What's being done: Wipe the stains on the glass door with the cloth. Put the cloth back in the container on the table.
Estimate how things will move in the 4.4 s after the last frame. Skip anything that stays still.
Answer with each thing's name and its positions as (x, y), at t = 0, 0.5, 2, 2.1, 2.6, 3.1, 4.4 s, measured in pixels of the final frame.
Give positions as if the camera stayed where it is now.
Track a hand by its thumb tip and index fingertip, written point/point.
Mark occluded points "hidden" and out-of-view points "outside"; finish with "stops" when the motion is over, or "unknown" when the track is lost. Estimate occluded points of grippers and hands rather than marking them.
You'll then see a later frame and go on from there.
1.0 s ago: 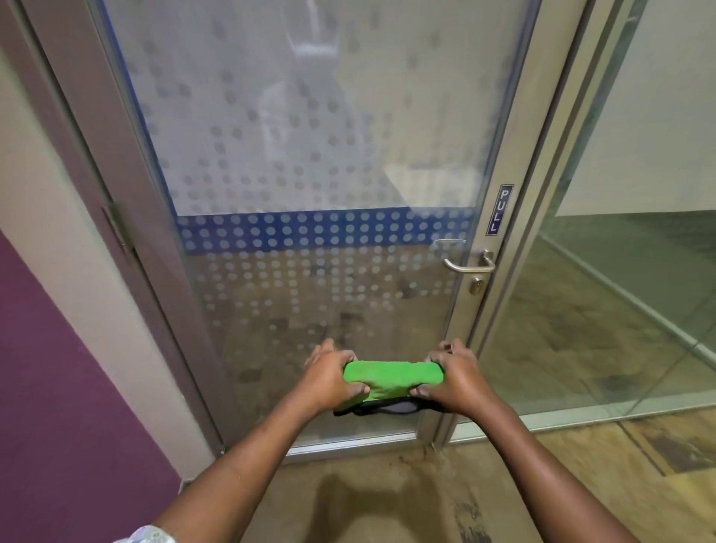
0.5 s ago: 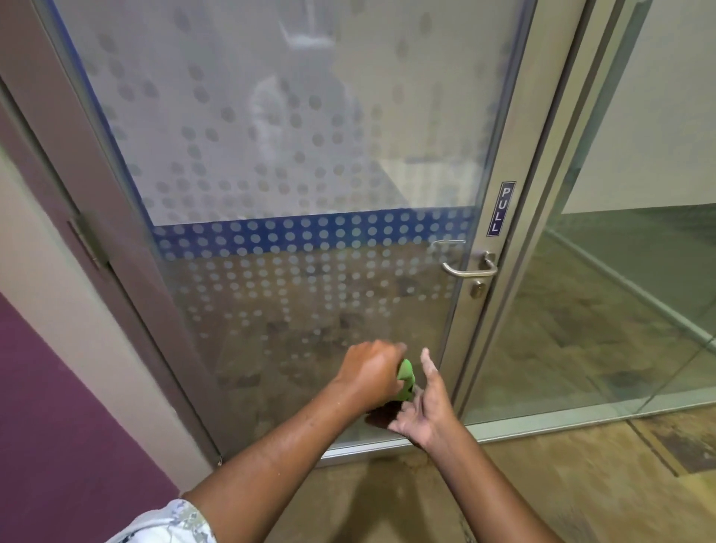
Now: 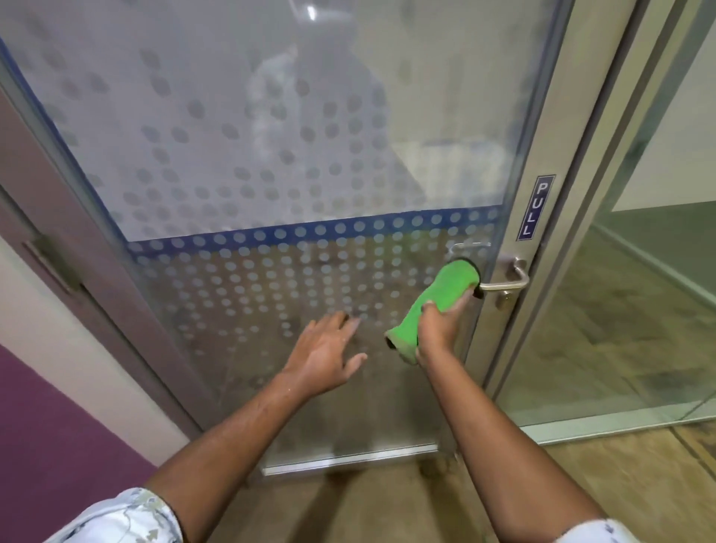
green and black cloth: (432, 307) (379, 271) (293, 344) (305, 342) (306, 327) (293, 317) outside
left hand: (366, 353)/(359, 317) (317, 337)/(315, 309) (262, 363)/(264, 345) (262, 360)/(263, 341) (241, 348)/(242, 327) (233, 328)/(234, 303) outside
right hand: (426, 307)/(471, 289) (353, 289)/(376, 264) (293, 345)/(290, 312) (304, 340)/(313, 305) (308, 317)/(335, 297) (294, 310)/(303, 275) outside

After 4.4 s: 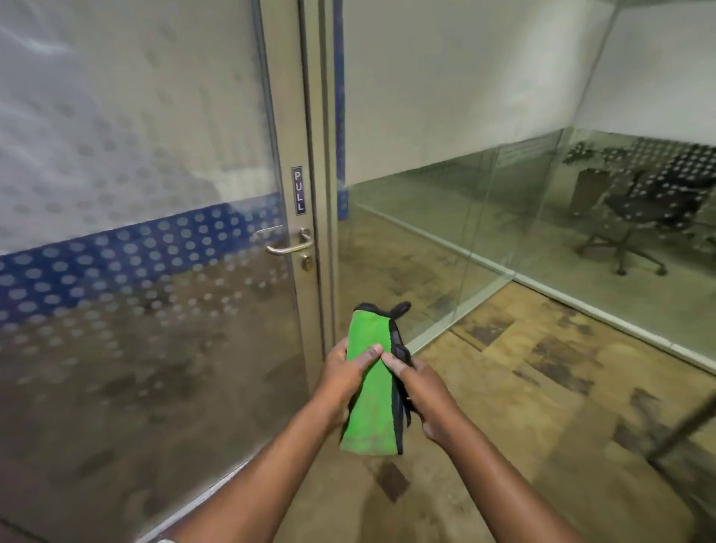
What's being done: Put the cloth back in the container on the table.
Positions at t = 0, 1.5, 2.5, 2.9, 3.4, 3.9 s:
green and black cloth: (376, 381) outside outside outside outside outside
left hand: (380, 350)/(375, 346) outside outside outside outside outside
right hand: (379, 354)/(383, 357) outside outside outside outside outside

